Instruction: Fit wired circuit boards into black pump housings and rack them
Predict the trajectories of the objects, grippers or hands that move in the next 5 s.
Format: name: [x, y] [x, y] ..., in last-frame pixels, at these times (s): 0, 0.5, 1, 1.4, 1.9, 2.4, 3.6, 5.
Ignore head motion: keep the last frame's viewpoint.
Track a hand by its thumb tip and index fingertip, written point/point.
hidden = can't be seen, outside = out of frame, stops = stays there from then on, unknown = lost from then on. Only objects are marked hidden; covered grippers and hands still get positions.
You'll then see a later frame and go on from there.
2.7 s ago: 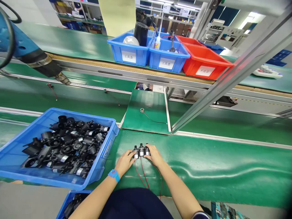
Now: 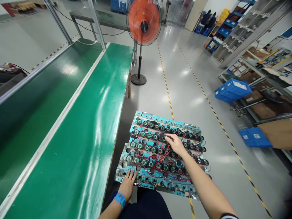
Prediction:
bunch of three black pumps with red wires: [164, 137] [150, 135] [135, 121] [133, 119] [134, 119] [135, 119] [137, 119] [137, 120]
left hand: [129, 186]/[137, 172] [136, 178]/[134, 166] [137, 151]/[142, 154] [135, 144]/[139, 151] [138, 142]/[141, 148] [140, 141]/[142, 147] [141, 137]/[145, 138] [143, 136]/[146, 134]
right hand: [166, 137]/[165, 135] [151, 137]/[151, 134] [133, 120]/[137, 123] [131, 119]/[135, 122] [131, 121]/[135, 120] [134, 121]/[139, 117] [148, 115]/[147, 114] [140, 126]/[139, 127]

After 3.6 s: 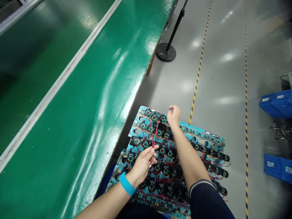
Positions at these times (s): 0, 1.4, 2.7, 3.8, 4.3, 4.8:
left hand: [155, 148]/[158, 147] [158, 146]/[162, 144] [156, 123]/[151, 124] [136, 157]/[136, 152] outside unknown
right hand: [170, 112]/[168, 110] [155, 124]/[152, 123] [162, 130]/[157, 127] [162, 129]/[158, 129] outside/[103, 210] outside

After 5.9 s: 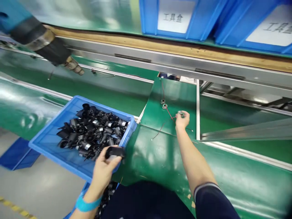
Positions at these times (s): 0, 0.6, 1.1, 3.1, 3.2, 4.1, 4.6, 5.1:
black pump housing: [115, 153] [151, 182] [154, 190] [174, 155] stops
black pump housing: hidden hidden hidden [108, 143] [115, 144] [147, 184] [149, 178] [171, 159]
round circuit board with red wire: [182, 115] [161, 197] [158, 195] hidden hidden hidden hidden hidden
round circuit board with red wire: [165, 106] [165, 106] [165, 106] [163, 107] [165, 108] [151, 191] [149, 182] hidden
left hand: [119, 156]/[114, 147] [158, 200]/[158, 182] [159, 210]/[159, 191] [108, 141]/[106, 135] [115, 146]/[113, 136] [149, 196]/[146, 173] [149, 189]/[156, 185] [134, 152]/[137, 146]
right hand: [177, 112]/[180, 109] outside/[160, 190] outside/[160, 195] [161, 107]/[166, 104] [162, 108]/[165, 105] [147, 211]/[151, 178] [151, 192]/[150, 180] [176, 163]/[179, 153]

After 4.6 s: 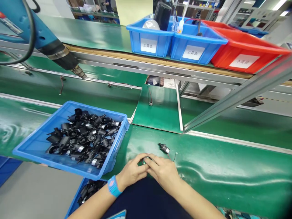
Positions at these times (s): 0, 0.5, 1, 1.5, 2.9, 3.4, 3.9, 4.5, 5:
black pump housing: [144, 162] [162, 147] stops
black pump housing: hidden hidden hidden [111, 133] [143, 160] [143, 157] [170, 140] [185, 144] [169, 143]
round circuit board with red wire: [151, 103] [151, 103] [151, 103] [150, 102] [147, 158] hidden hidden hidden hidden
left hand: [145, 169]/[150, 165] [130, 140]/[132, 135] [116, 125]/[117, 121] [116, 133]/[111, 128] [145, 167]/[147, 161] [142, 162]/[145, 162] [151, 157]/[150, 145] [159, 157]/[157, 152] [159, 147]/[157, 145]
right hand: [147, 167]/[145, 158] [166, 148]/[168, 140] [171, 143]/[172, 142] [151, 105]/[149, 100] [147, 171]/[145, 157] [144, 162]/[143, 155] [174, 142]/[173, 137] [188, 144]/[187, 144] [172, 146]/[172, 146]

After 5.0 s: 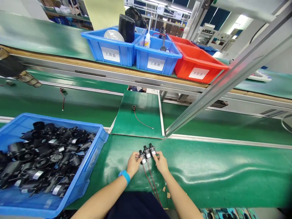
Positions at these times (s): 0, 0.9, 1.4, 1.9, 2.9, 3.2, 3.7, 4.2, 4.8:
black pump housing: [147, 152] [145, 149] [143, 149] [163, 157] outside outside outside outside outside
black pump housing: [142, 157] [138, 148] [139, 149] [158, 153] outside outside outside outside outside
black pump housing: [152, 150] [152, 149] [149, 148] hidden hidden hidden outside outside outside
left hand: [141, 157]/[139, 155] [139, 150]/[138, 145] [134, 155]/[131, 153] [167, 175]/[170, 178] outside outside outside outside outside
right hand: [154, 154]/[156, 154] [151, 154]/[153, 158] [138, 156]/[140, 144] [157, 160]/[165, 151] outside outside outside outside outside

